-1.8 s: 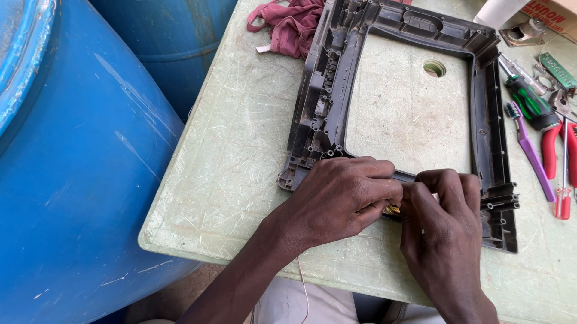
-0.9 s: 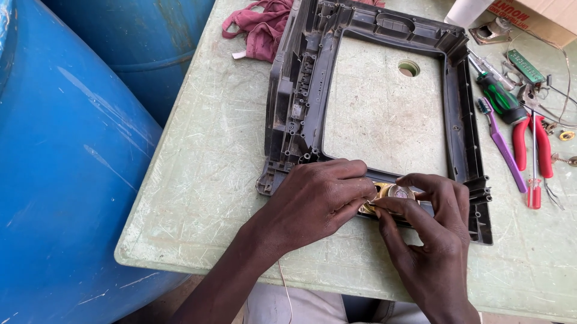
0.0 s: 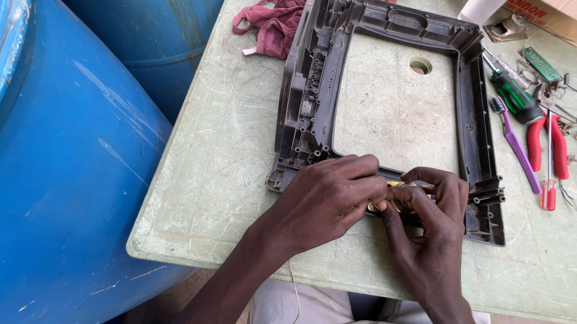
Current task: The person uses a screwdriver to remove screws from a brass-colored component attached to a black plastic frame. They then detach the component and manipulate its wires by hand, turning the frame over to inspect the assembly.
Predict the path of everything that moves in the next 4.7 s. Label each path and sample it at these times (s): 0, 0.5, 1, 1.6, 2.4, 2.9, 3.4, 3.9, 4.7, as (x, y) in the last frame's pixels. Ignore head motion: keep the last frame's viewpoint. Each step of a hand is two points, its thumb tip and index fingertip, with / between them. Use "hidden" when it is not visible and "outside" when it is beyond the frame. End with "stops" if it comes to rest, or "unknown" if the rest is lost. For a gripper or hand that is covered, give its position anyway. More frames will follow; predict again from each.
left hand: (371, 196)/(373, 199) (380, 193)/(364, 203) (372, 189)/(363, 201) (372, 193)/(363, 203) (370, 192)/(363, 202) (376, 198)/(373, 207) (377, 192)/(384, 193) (377, 185)/(379, 189) (375, 197)/(366, 203)
right hand: (381, 199)/(383, 195) (385, 200)/(383, 197) (393, 203)/(381, 200) (383, 198)/(382, 195) (383, 197)/(384, 197) (388, 193)/(384, 193) (400, 200)/(396, 187) (377, 198)/(390, 196) (389, 195)/(382, 188)

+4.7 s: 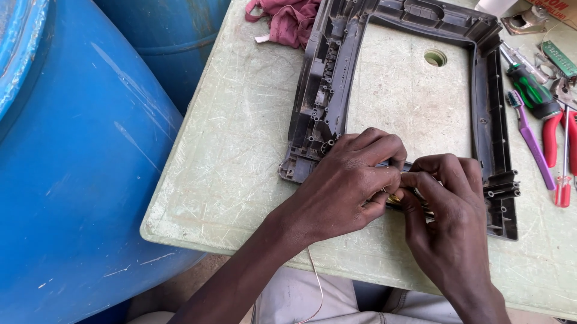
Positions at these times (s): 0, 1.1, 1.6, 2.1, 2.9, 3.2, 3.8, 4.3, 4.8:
brass-colored speaker with white wire: (408, 193) (419, 188) (413, 187) (414, 185) (413, 186) (417, 190) (414, 189) (412, 192) (417, 190)
left hand: (391, 190)/(381, 195) (386, 190)/(391, 191) (380, 181)/(392, 182) (400, 184)/(394, 190) (399, 191)/(393, 198) (384, 184)/(411, 176) (394, 180)/(396, 185) (384, 190)/(391, 192) (388, 189)/(392, 190)
right hand: (404, 188)/(397, 181) (396, 198)/(397, 185) (394, 192)/(395, 187) (399, 191)/(397, 189) (405, 189)/(396, 184) (404, 196)/(416, 190) (402, 190)/(401, 191) (410, 190)/(406, 180) (411, 199)/(400, 188)

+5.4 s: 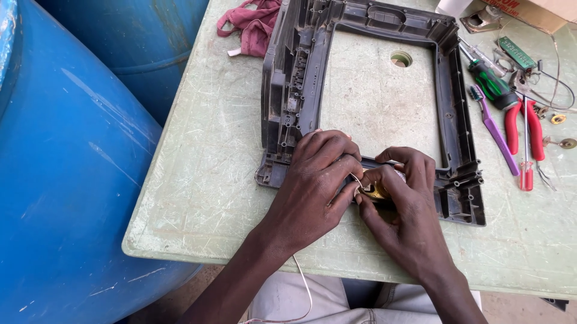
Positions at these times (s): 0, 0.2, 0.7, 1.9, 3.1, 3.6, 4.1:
black plastic TV frame: (375, 103) (375, 103) (375, 103) (375, 103) (393, 95) (390, 106) (391, 108)
brass-colored speaker with white wire: (380, 187) (380, 186) (377, 188) (376, 185) (403, 192) stops
left hand: (354, 178)/(357, 179) (352, 176)/(357, 179) (351, 175)/(353, 179) (354, 173)/(351, 177) (293, 124)/(272, 93) (261, 109)/(261, 102) (260, 105)/(259, 103)
right hand: (362, 197)/(365, 188) (356, 199)/(362, 185) (356, 184)/(364, 188) (364, 186)/(362, 188) (478, 184)/(479, 165) (479, 191)/(469, 175) (468, 199)/(462, 179)

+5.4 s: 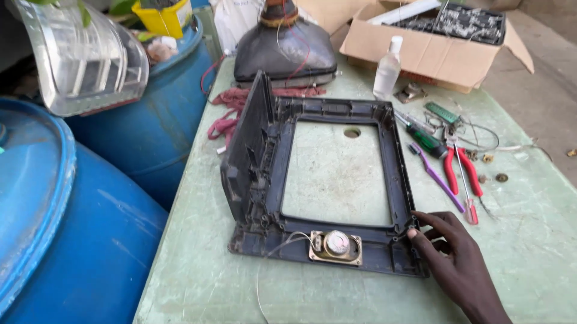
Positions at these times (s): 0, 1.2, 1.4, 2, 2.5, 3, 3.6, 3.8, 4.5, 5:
black plastic TV frame: (329, 180) (290, 209) (288, 210) (287, 208) (283, 208) (277, 211) (288, 205) (293, 202) (292, 206) (286, 204)
brass-colored speaker with white wire: (335, 247) (335, 247) (335, 247) (335, 247) (187, 253) (169, 244) (182, 229) (187, 223) (185, 222) (185, 187)
right hand: (411, 231)/(408, 215) (281, 312)/(275, 298) (264, 303)/(257, 295) (390, 216)/(402, 185) (385, 219)/(389, 198) (381, 234)/(380, 228) (393, 239)/(393, 233) (394, 240)/(395, 236) (398, 247)/(403, 252) (411, 244)/(406, 224)

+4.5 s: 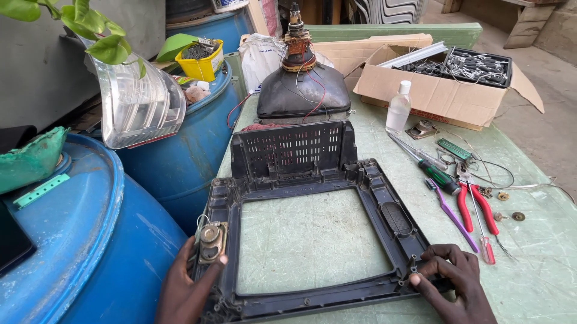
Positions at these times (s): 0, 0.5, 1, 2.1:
black plastic TV frame: (309, 232) (303, 230) (293, 219) (301, 181)
brass-colored speaker with white wire: (213, 242) (213, 211) (217, 174) (356, 60)
left hand: (224, 250)/(191, 236) (221, 210)/(210, 215) (220, 180)/(208, 185) (143, 273)/(138, 231)
right hand: (414, 278)/(419, 284) (426, 275)/(420, 255) (360, 147)/(377, 119) (448, 239)/(430, 240)

